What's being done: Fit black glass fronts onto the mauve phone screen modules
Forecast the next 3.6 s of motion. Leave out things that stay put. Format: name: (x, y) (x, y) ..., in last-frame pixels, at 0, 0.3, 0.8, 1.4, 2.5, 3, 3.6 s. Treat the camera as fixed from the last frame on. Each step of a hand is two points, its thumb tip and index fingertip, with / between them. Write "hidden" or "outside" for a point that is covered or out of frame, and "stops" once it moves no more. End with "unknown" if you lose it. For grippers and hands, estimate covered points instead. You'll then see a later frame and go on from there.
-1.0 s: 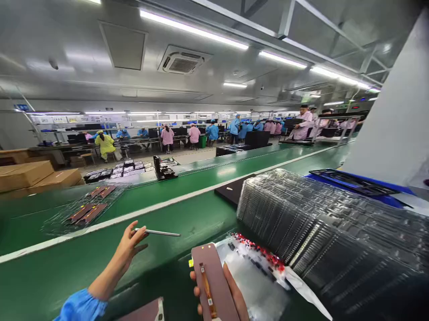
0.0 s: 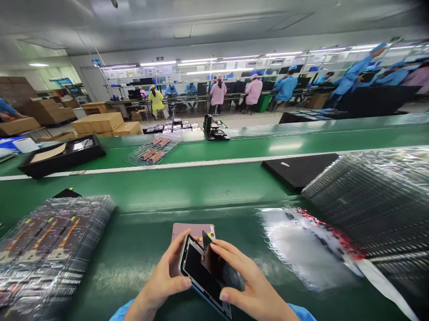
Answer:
mauve-backed phone screen module: (213, 260) (213, 262) (214, 263) (208, 265) (209, 268) (206, 264) (201, 253)
black and silver phone frame: (202, 276) (201, 276) (199, 271) (199, 267) (202, 269) (204, 263) (200, 253)
left hand: (186, 283)/(191, 232) (187, 279)/(191, 231) (195, 281)/(196, 233) (203, 289)/(198, 233) (203, 295)/(200, 236) (195, 279)/(195, 232) (178, 227)/(195, 225)
right hand: (220, 298)/(212, 246) (220, 298)/(211, 248) (217, 297)/(210, 249) (210, 300)/(206, 251) (210, 301)/(205, 253) (205, 308)/(206, 249) (219, 262)/(206, 265)

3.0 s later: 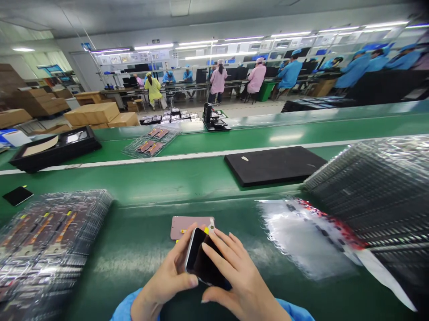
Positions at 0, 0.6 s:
mauve-backed phone screen module: (205, 259) (200, 248)
black and silver phone frame: (202, 260) (200, 250)
left hand: (193, 276)/(194, 227) (176, 223)/(194, 219)
right hand: (204, 302)/(204, 245) (219, 257)/(205, 259)

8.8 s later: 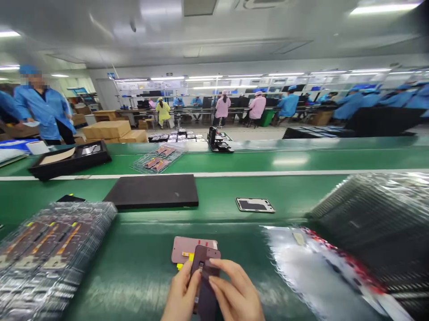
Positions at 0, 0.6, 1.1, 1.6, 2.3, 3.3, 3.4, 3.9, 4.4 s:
mauve-backed phone screen module: (204, 281) (216, 303) (207, 278) (204, 257) (208, 256) (255, 262) (255, 261) (261, 268) (237, 279)
black and silver phone frame: (255, 205) (255, 205) (255, 205) (255, 205) (255, 205) (203, 202) (200, 200) (197, 235) (220, 276)
left hand: (202, 271)/(205, 262) (216, 287)/(217, 295) (206, 263)/(214, 272) (203, 236)/(202, 239) (206, 230)/(206, 234) (191, 198)/(190, 194) (188, 199)/(187, 195) (176, 234)/(169, 209) (185, 303)/(192, 242)
right hand: (221, 282)/(211, 279) (225, 271)/(215, 267) unknown

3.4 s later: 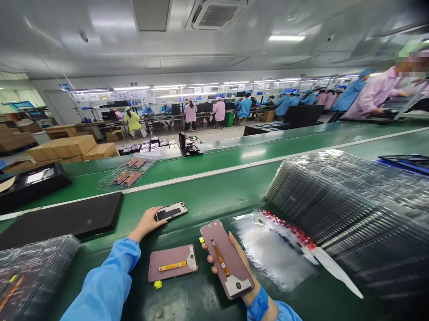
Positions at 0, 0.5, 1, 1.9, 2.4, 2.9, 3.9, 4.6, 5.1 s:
mauve-backed phone screen module: (226, 259) (226, 266) (205, 285) (190, 300) (189, 301) (189, 301) (186, 302) (177, 293) (189, 261)
black and silver phone frame: (171, 211) (156, 253) (153, 297) (148, 297) (146, 299) (145, 299) (151, 288) (155, 285) (170, 259)
left hand: (163, 212)/(162, 207) (145, 256)/(140, 228) outside/(163, 259) outside/(179, 263) outside/(178, 263) outside/(178, 263) outside/(178, 264) (157, 256)/(173, 250) (187, 313)/outside
right hand: (226, 233)/(206, 242) (237, 256)/(219, 237) (210, 319)/(202, 265) outside/(183, 284) outside/(182, 286) outside/(181, 286) outside/(179, 291) (196, 290)/(185, 301) (207, 273)/(196, 271)

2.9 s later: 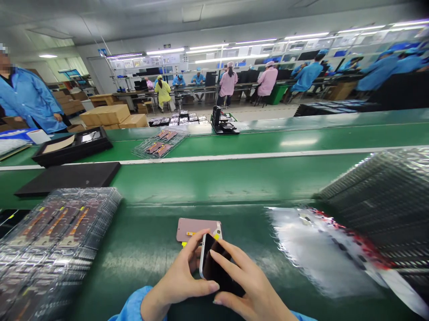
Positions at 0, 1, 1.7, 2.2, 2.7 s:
mauve-backed phone screen module: (220, 266) (218, 266) (207, 255) (219, 232) (218, 226)
black and silver phone frame: (210, 267) (212, 266) (207, 257) (220, 234) (218, 228)
left hand: (217, 291)/(209, 232) (217, 302)/(211, 232) (189, 220)/(203, 218) (216, 274)/(211, 282) (210, 258)/(204, 276)
right hand: (217, 296)/(213, 252) (217, 303)/(211, 255) (226, 259)/(212, 263) (238, 248)/(224, 242) (237, 255)/(223, 233)

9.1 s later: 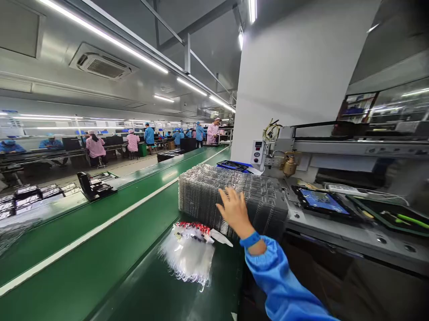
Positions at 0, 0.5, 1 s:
right hand: (217, 207)/(216, 195) outside outside

